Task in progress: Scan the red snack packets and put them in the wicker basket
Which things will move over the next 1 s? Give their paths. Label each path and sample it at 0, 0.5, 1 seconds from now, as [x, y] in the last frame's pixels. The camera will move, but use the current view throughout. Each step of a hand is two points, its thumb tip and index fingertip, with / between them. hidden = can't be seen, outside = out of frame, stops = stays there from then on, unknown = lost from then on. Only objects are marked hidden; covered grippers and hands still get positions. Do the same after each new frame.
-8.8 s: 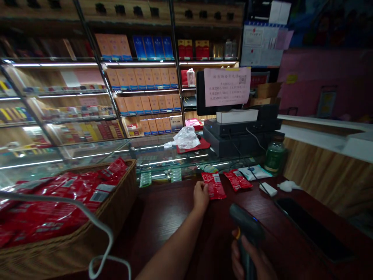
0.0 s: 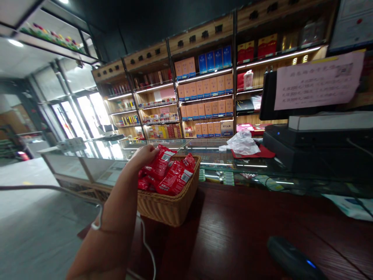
red snack packet: [160, 162] [193, 166] [268, 263]
left hand: [160, 150]/[156, 158] [184, 161]/[183, 165] [257, 230]/[244, 242]

